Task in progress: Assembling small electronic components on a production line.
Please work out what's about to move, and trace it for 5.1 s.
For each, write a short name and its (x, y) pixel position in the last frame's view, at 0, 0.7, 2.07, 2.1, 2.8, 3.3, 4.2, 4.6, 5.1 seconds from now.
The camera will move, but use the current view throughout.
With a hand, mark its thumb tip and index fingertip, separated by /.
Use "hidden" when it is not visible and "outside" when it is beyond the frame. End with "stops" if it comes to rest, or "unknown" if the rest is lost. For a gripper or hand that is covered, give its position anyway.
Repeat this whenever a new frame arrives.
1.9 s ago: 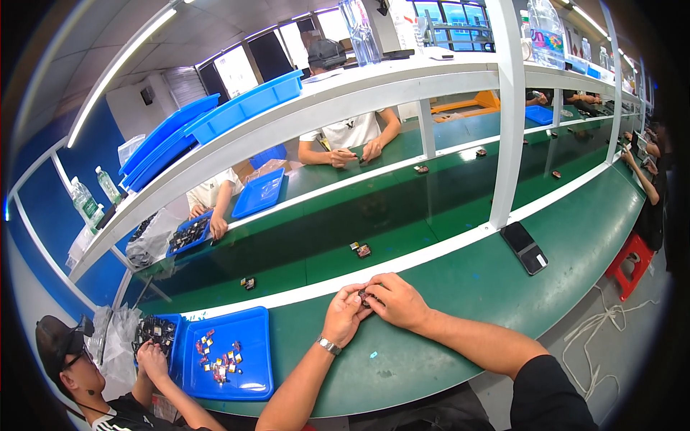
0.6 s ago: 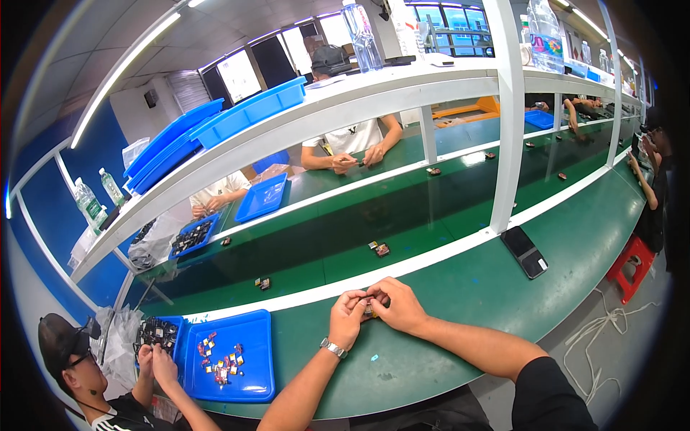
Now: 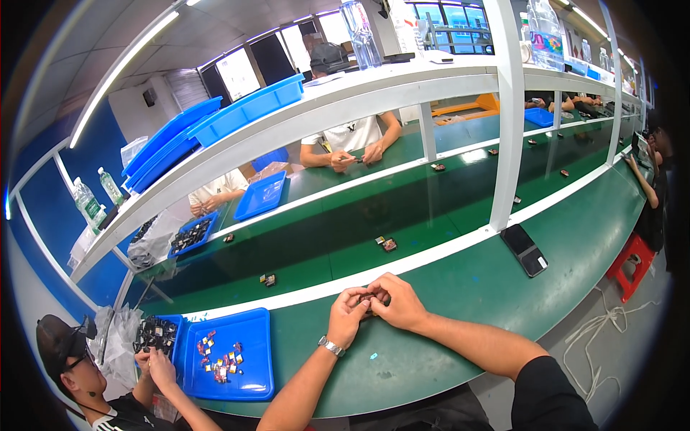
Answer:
small black and red electronic module: (373, 301) hidden (436, 231) stops
small black and red electronic module: (387, 245) (387, 245) (376, 307) (376, 307) (377, 303) (378, 304) (377, 302) stops
left hand: (367, 302)/(366, 291) (369, 301)/(374, 295) (373, 308)/(375, 294) (374, 308)/(376, 294) (375, 307)/(378, 293) (378, 310)/(380, 295) (371, 306)/(376, 295) (372, 305)/(375, 295) (368, 305)/(368, 295)
right hand: (374, 298)/(372, 290) (405, 243)/(415, 228) (385, 310)/(382, 303) (385, 311)/(384, 304) (389, 309)/(388, 304) (388, 309)/(386, 306) (384, 310)/(380, 304) (381, 311)/(376, 304) (378, 313)/(372, 306)

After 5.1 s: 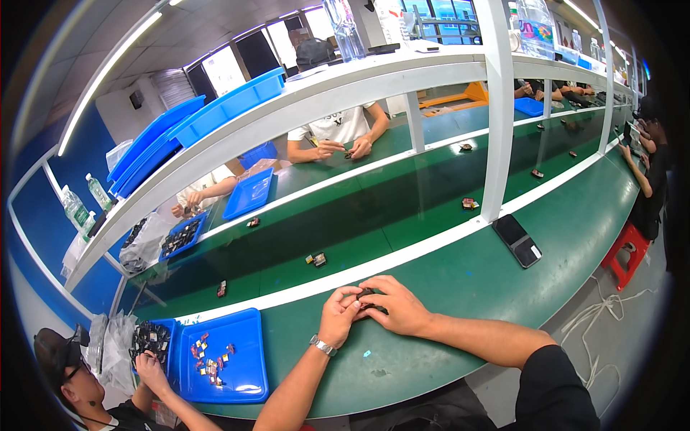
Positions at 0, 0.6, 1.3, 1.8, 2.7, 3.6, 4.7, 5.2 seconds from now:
right hand: (370, 310)/(364, 303) (373, 305)/(365, 300) (373, 307)/(365, 300) (371, 307)/(361, 300) (373, 303)/(370, 296) (373, 302)/(371, 294) (373, 303)/(374, 299) (371, 299)/(369, 284)

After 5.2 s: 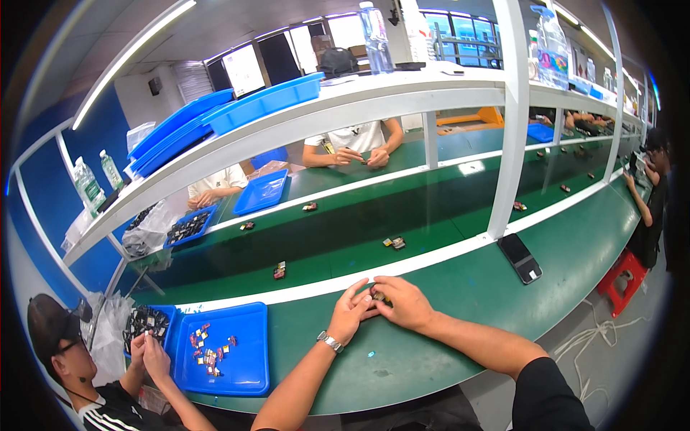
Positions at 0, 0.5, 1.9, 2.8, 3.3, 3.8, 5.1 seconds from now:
small black and red electronic module: (376, 295) (438, 229) (463, 224) stops
small black and red electronic module: (395, 244) (395, 244) (389, 270) (374, 303) (375, 303) (376, 303) (373, 298)
left hand: (369, 296)/(370, 283) (415, 335)/(403, 340) (409, 334)/(395, 339) (369, 301)/(374, 288) (374, 309)/(378, 291) (374, 309)/(380, 294) (368, 303)/(373, 291)
right hand: (379, 303)/(378, 288) (438, 233)/(443, 211) (396, 279)/(398, 252) (388, 306)/(379, 298) (383, 307)/(380, 301) (383, 311)/(381, 308) (378, 307)/(373, 296)

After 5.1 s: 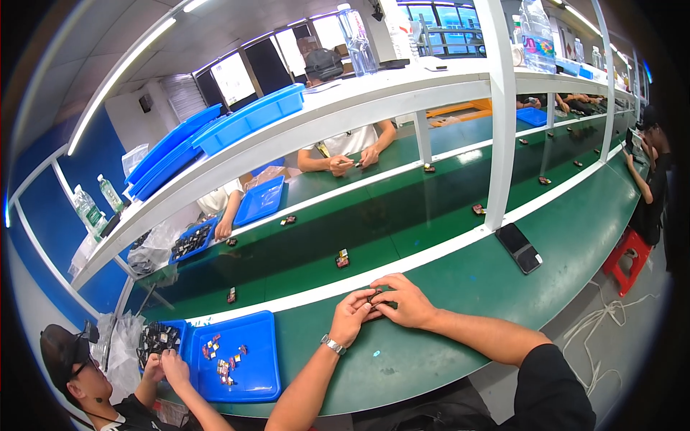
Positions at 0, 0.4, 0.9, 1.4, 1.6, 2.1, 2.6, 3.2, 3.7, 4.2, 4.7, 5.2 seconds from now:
small black and red electronic module: (373, 298) (373, 297) (373, 295) (373, 300) (372, 301) (375, 304) (382, 308) (384, 303) (421, 246) (434, 227) stops
small black and red electronic module: (342, 259) (342, 259) (342, 259) (342, 259) (342, 259) (342, 259) (342, 259) (342, 259) (342, 259) (377, 246) (363, 305) (366, 303)
left hand: (370, 303)/(374, 291) (371, 304)/(373, 293) (368, 302)/(370, 290) (368, 303)/(372, 290) (368, 302)/(373, 290) (372, 300)/(375, 292) (373, 302)/(375, 296) (374, 307)/(375, 295) (372, 301)/(376, 297) (375, 301)/(379, 298) (360, 292)/(374, 294) (367, 298)/(373, 288)
right hand: (380, 307)/(374, 296) (379, 307)/(373, 298) (378, 307)/(374, 300) (380, 305)/(378, 298) (380, 304)/(376, 297) (379, 304)/(376, 298) (381, 300)/(381, 295) (381, 301)/(381, 295) (426, 238)/(430, 233) (392, 246)/(407, 232) (388, 305)/(377, 280) (380, 302)/(379, 291)

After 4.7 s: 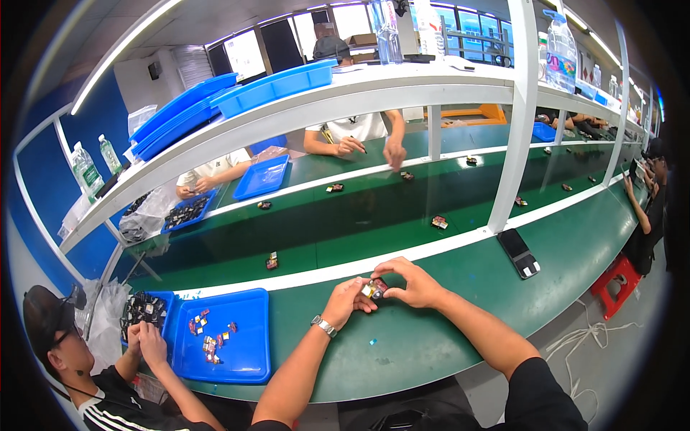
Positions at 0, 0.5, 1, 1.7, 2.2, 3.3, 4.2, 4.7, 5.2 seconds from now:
small black and red electronic module: (375, 289) (382, 284) (383, 285) (385, 284) (384, 282) (395, 298) (397, 285) stops
left hand: (360, 279)/(373, 283) (366, 285)/(373, 276) (367, 288)/(372, 277) (370, 287)/(374, 278) (369, 289)/(373, 278) (374, 298)/(377, 284) (367, 291)/(370, 279) stops
right hand: (388, 294)/(380, 268) (381, 291)/(381, 280) (384, 293)/(379, 285) (386, 289)/(379, 281) (385, 292)/(382, 288) (387, 302)/(384, 298) (376, 295)/(374, 289) stops

